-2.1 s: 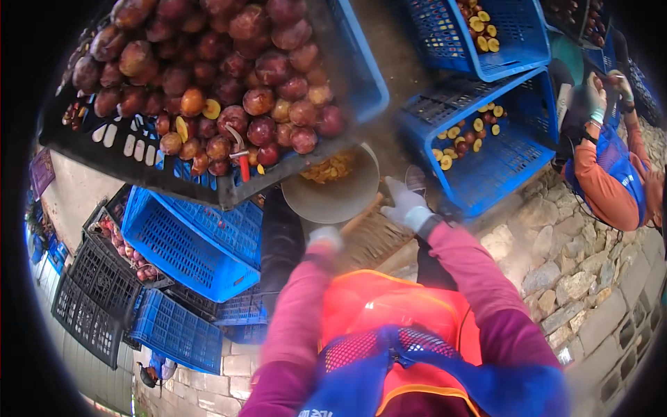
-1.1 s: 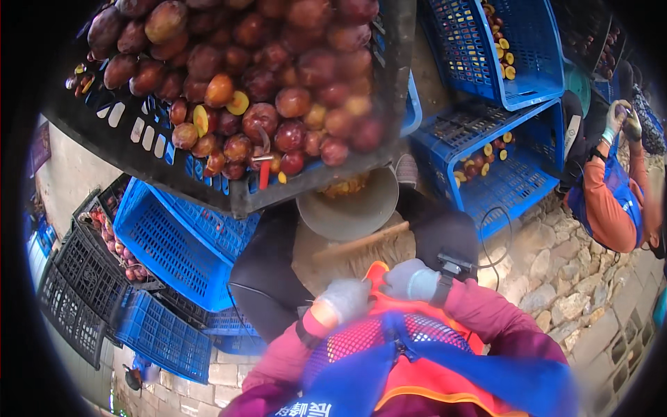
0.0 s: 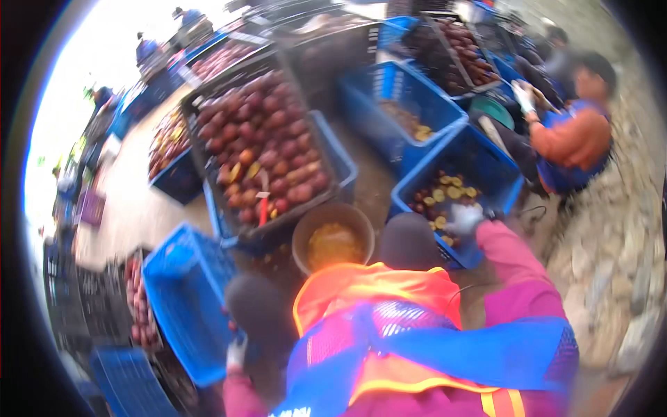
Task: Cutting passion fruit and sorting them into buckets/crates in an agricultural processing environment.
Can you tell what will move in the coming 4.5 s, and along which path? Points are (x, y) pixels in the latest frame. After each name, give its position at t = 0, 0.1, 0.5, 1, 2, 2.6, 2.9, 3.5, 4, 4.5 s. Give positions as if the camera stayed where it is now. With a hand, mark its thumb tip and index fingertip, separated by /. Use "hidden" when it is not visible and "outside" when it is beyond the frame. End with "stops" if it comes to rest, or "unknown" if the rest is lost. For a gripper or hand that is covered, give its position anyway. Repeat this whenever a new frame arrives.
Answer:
left hand: (244, 337)/(247, 341) (251, 346)/(254, 351) (280, 329)/(279, 333) (347, 310)/(343, 306) (260, 373)/(262, 364) (264, 366)/(262, 362) (251, 360)/(247, 356) (316, 300)/(312, 287) (306, 304)/(307, 293) (317, 295)/(316, 287)
right hand: (449, 224)/(459, 204) (490, 267)/(502, 244) (540, 372)/(559, 349) (541, 370)/(557, 353) (527, 366)/(547, 348) (342, 234)/(341, 216) (326, 275)/(333, 264) (366, 276)/(371, 274) (404, 288)/(413, 292) (375, 282)/(368, 257)

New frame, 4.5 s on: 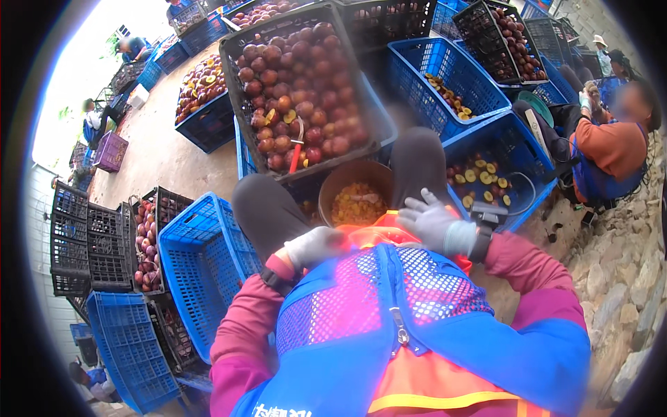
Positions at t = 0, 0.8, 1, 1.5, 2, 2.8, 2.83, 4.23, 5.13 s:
left hand: (344, 253)/(343, 244) (363, 254)/(368, 236) (350, 221)/(352, 220) (362, 258)/(357, 260) (362, 228)/(354, 230) (277, 167)/(276, 169) (269, 170)/(268, 173) (293, 312)/(289, 295) (351, 204)/(350, 196)
right hand: (407, 247)/(403, 220) (428, 202)/(421, 201) (433, 200)/(425, 198) (455, 256)/(450, 249) (466, 253)/(456, 254) (474, 249)/(465, 248) (469, 244)/(459, 240) (437, 249)/(435, 245) (364, 191)/(361, 187)

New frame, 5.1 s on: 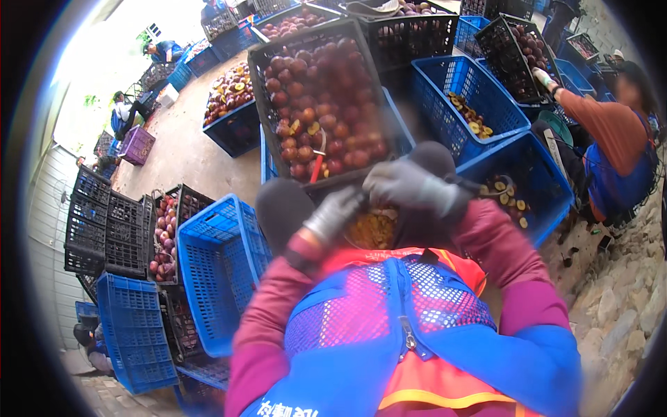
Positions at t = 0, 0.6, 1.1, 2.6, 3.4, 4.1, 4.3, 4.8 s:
red-handled curved knife: (319, 158) (319, 158) (316, 157) (391, 156) (405, 164) (379, 126) (347, 139) (345, 139)
red-orange round fruit: hidden hidden hidden hidden hidden (343, 126) (331, 146) (328, 154)
left hand: (362, 215)/(362, 208) (328, 251)/(328, 238) (277, 196)/(279, 186) (326, 154)/(323, 131) (319, 72)/(315, 53) (340, 125)/(349, 118) (313, 140)/(340, 139) (308, 143)/(335, 146)
right hand: (374, 204)/(372, 200) (348, 188)/(354, 192) (304, 165)/(311, 158) (377, 141)/(371, 140) (398, 145)/(389, 145) (381, 126)/(372, 119) (350, 138)/(345, 127) (340, 144)/(339, 136)

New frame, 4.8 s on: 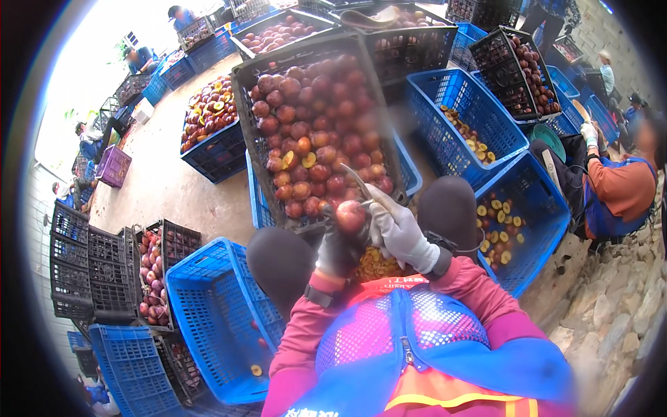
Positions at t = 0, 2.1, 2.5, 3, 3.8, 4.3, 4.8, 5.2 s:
red-handled curved knife: (365, 191) (359, 211) (359, 217) (354, 235) (360, 233) (367, 238) (387, 218) (359, 238)
red-orange round fruit: (350, 216) (347, 218) (317, 211) (333, 221) (348, 219) (348, 220) hidden hidden
left hand: (325, 204)/(357, 204) (358, 215)/(353, 210) (299, 201)/(321, 194) (347, 225)/(349, 209) (366, 223)/(345, 209) (354, 235)/(357, 214) (359, 239)/(364, 228) (336, 230)/(355, 228)
right hand: (369, 211)/(364, 194) (363, 219)/(364, 211) (364, 235)/(362, 221) (357, 248)/(359, 240) (365, 245)/(372, 240) (375, 252)/(377, 236) (372, 237)/(362, 222) (350, 253)/(363, 245)

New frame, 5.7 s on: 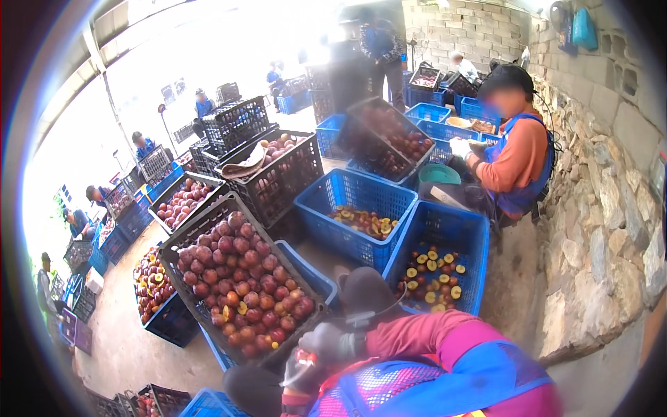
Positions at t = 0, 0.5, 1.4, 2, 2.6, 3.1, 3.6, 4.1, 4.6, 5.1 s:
red-handled curved knife: (304, 354) (307, 318) (311, 320) (309, 323) (313, 311) (309, 312) (319, 309) (325, 310) (313, 314) (279, 315)
red-orange round fruit: hidden (280, 333) (284, 336) (295, 338) outside hidden hidden hidden hidden hidden
left hand: (327, 356)/(319, 346) (273, 337)/(286, 341) (289, 346)/(278, 335) (281, 335)/(292, 328) outside (227, 410)/(223, 409) (284, 329)/(271, 328) (276, 318)/(264, 316) (274, 309)/(261, 306) (255, 337)/(260, 324)
right hand: (301, 365)/(311, 345) (296, 314)/(293, 324) (308, 326)/(293, 323) (304, 328)/(291, 322) (306, 314)/(301, 314) (311, 319)/(312, 321) (323, 320)/(321, 320) (327, 317)/(327, 321) (313, 320)/(315, 314) (285, 322)/(278, 324)

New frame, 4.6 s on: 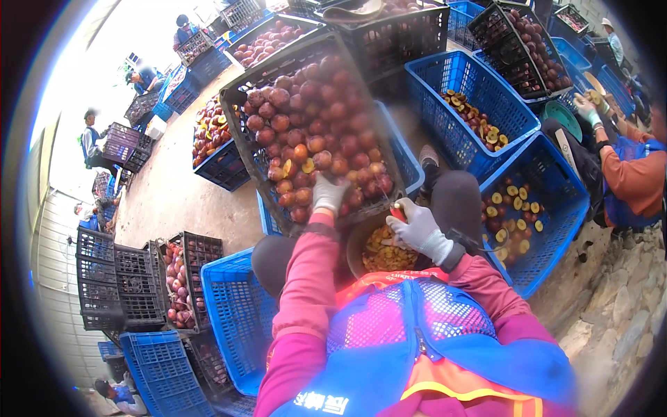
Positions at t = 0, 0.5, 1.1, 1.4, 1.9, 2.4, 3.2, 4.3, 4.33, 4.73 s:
red-handled curved knife: (394, 208) (354, 202) (336, 213) (339, 213) (344, 224) (353, 234) (349, 245) (381, 227) (382, 226) (368, 213)
purple-red round fruit: hidden (328, 217) (322, 228) (328, 228) (301, 219) (326, 224) (333, 230) (366, 245) (367, 245) (360, 227)
left hand: (347, 181)/(332, 171) (310, 221)/(323, 204) (314, 233)/(325, 214) (326, 230)/(332, 216) (291, 222)/(300, 207) (316, 229)/(326, 213) (308, 221)/(325, 225) (353, 229)/(358, 232) (354, 229)/(359, 231) (340, 215)/(360, 223)
right hand: (392, 216)/(396, 209) (360, 216)/(349, 214) (340, 224)/(340, 217) (342, 226)/(344, 215) (348, 237)/(347, 225) (355, 245)/(362, 241) (351, 253)/(358, 246) (362, 233)/(364, 237) (363, 233)/(364, 237) (350, 226)/(364, 224)

